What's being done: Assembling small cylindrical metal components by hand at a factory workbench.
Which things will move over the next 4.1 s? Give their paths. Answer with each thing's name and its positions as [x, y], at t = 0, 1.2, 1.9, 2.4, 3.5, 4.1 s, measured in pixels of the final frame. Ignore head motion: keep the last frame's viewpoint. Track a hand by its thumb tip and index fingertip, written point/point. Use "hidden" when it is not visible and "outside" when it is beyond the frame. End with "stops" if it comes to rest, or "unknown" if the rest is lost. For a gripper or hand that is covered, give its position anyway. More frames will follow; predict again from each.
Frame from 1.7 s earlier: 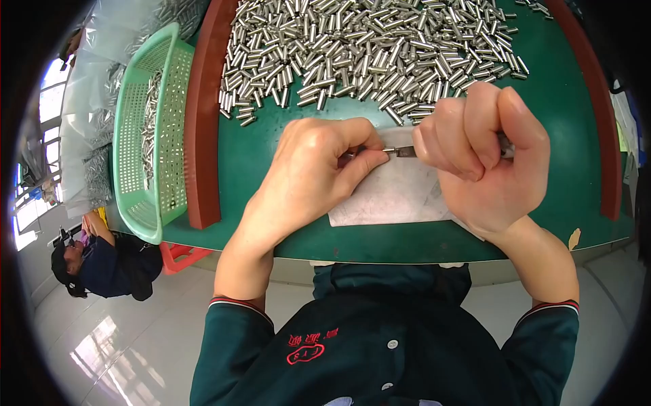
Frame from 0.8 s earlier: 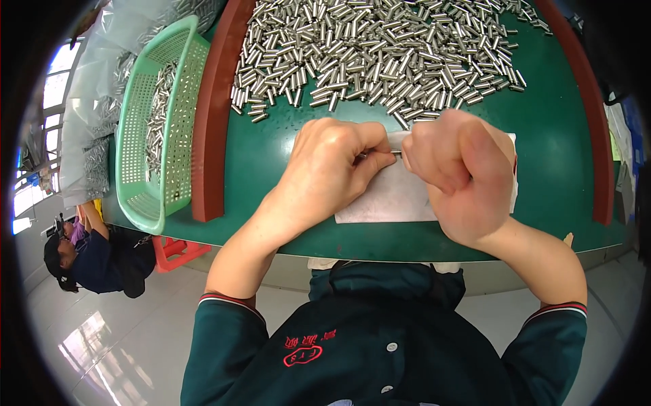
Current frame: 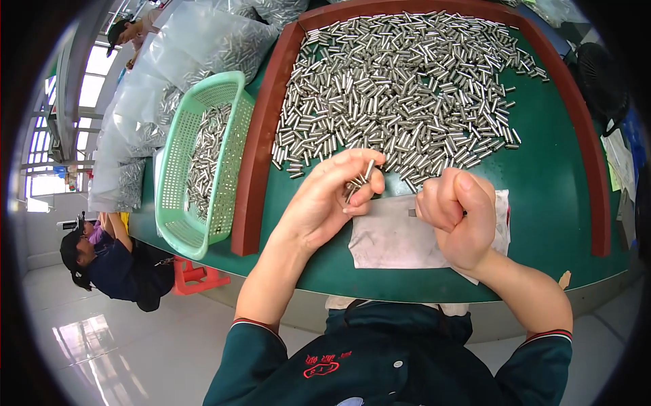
small metal cylinder: hidden [384, 221] [403, 222] [404, 219] [404, 216] hidden
left hand: [353, 156]/[375, 167] [391, 231]/[378, 218] [395, 228]/[388, 219] [393, 224]/[385, 220] [393, 224]/[383, 221] [195, 151]/[184, 148]
right hand: [454, 177]/[456, 218] [458, 166]/[456, 213] [471, 164]/[465, 213] [473, 164]/[466, 215] [454, 187]/[449, 233] [439, 191]/[443, 225]

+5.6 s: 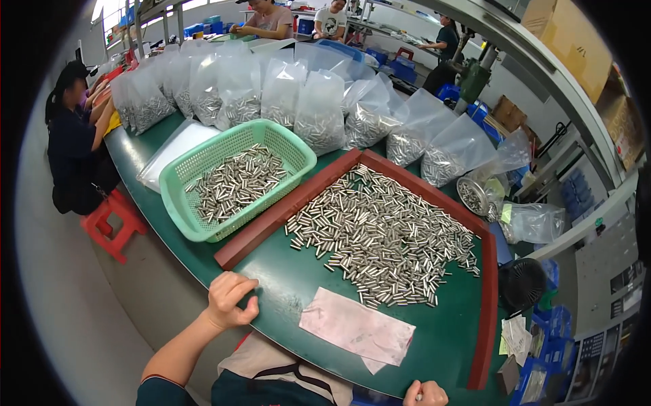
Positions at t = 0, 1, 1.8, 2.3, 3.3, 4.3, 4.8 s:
flat metal hand tool: hidden hidden [384, 348] [382, 337] [377, 316] [373, 313] [371, 311]
left hand: [249, 298]/[252, 285] [301, 311]/[306, 301] [315, 314]/[324, 301] [329, 275]/[327, 271] [345, 313]/[349, 309] stops
right hand: [411, 382]/[414, 393] [428, 385]/[429, 396] [426, 360]/[409, 373] [433, 304]/[422, 320] [421, 297]/[405, 322] [419, 295]/[400, 322] [417, 296]/[400, 323]

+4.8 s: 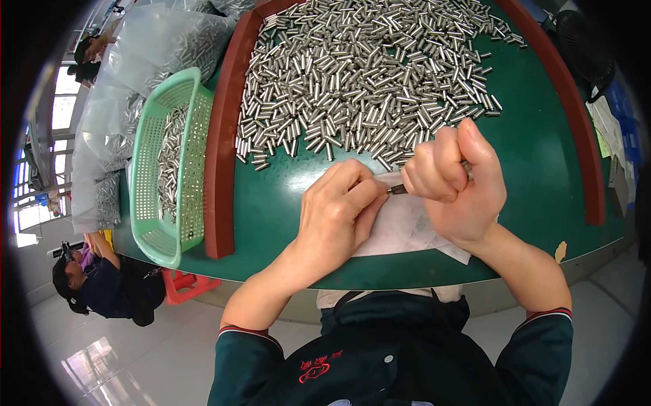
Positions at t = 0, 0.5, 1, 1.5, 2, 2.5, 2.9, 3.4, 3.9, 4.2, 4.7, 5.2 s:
small metal cylinder: [389, 191] [390, 191] [391, 192] [361, 170] [337, 162] hidden hidden hidden hidden hidden hidden hidden
small metal cylinder: hidden hidden hidden hidden hidden [330, 153] [332, 152] [385, 193] [385, 194] [384, 194] [384, 192] [344, 168]

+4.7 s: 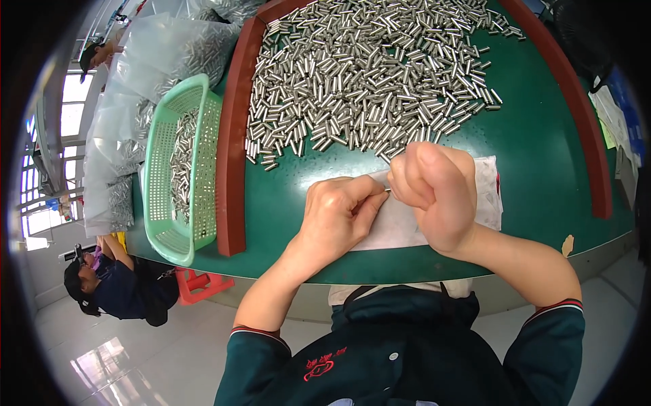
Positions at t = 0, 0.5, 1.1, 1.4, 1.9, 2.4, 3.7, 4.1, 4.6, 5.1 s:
small metal cylinder: [388, 190] [348, 168] hidden hidden hidden hidden hidden hidden hidden hidden
small metal cylinder: hidden hidden hidden [344, 147] [376, 194] [384, 194] [332, 161] hidden hidden hidden
small metal cylinder: hidden hidden hidden hidden hidden hidden hidden hidden [349, 154] [385, 195]
left hand: [377, 198]/[371, 199] [338, 164]/[352, 152] [321, 153]/[315, 155] [340, 157]/[329, 156] [373, 210]/[366, 198] [371, 200]/[368, 198] [324, 157]/[340, 145] [319, 150]/[321, 163] [342, 163]/[337, 156] [377, 200]/[370, 197]
right hand: [415, 153]/[431, 195] [428, 140]/[444, 187] [432, 138]/[444, 187] [433, 134]/[444, 184] [434, 123]/[445, 181] [442, 127]/[446, 186] [420, 139]/[435, 187] unknown

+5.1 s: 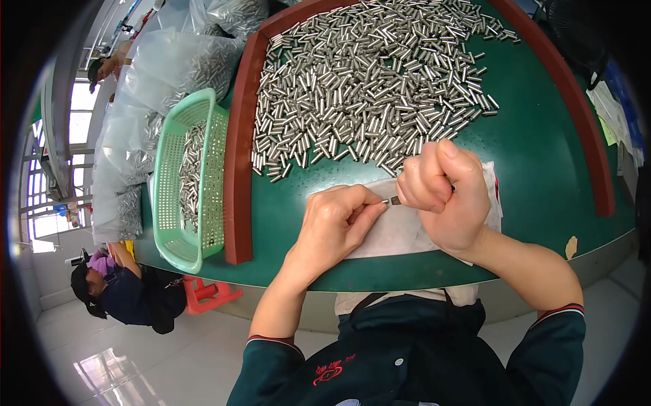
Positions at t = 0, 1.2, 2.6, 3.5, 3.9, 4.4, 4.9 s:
small metal cylinder: [386, 202] [369, 189] hidden hidden hidden hidden hidden
small metal cylinder: hidden hidden [383, 201] [381, 201] [382, 199] [326, 169] hidden
left hand: [379, 207]/[371, 204] [362, 194]/[358, 193] [372, 207]/[367, 202] [372, 208]/[366, 207] [369, 201]/[362, 201] [315, 166]/[330, 156] [349, 159]/[338, 161]
right hand: [435, 143]/[445, 194] [414, 156]/[432, 199] [436, 140]/[442, 193] [409, 161]/[423, 210] [422, 145]/[434, 192] [438, 140]/[447, 194] [439, 138]/[449, 191]

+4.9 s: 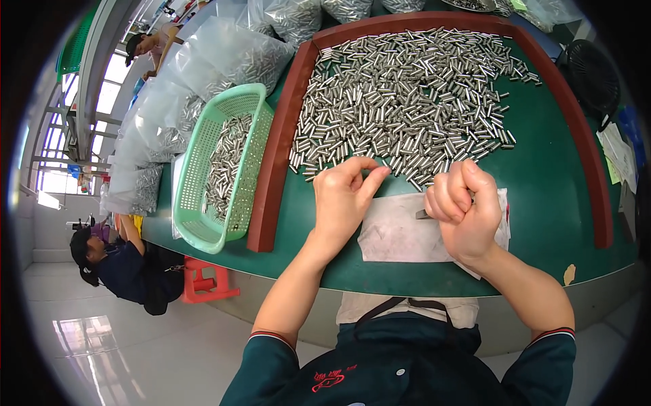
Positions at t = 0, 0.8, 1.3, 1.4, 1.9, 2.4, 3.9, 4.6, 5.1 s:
flat metal hand tool: [422, 214] [423, 204] [418, 202] [417, 201] [418, 205] [418, 209] [419, 202] [415, 203] hidden
small metal cylinder: hidden [406, 208] [408, 207] [407, 207] [408, 206] [362, 175] hidden hidden hidden
left hand: [381, 172]/[371, 172] [397, 214]/[392, 208] [399, 213]/[395, 209] [399, 213]/[395, 209] [400, 211]/[394, 210] [353, 171]/[358, 182] [384, 204]/[379, 201] [390, 211]/[383, 211] [392, 208]/[383, 211]

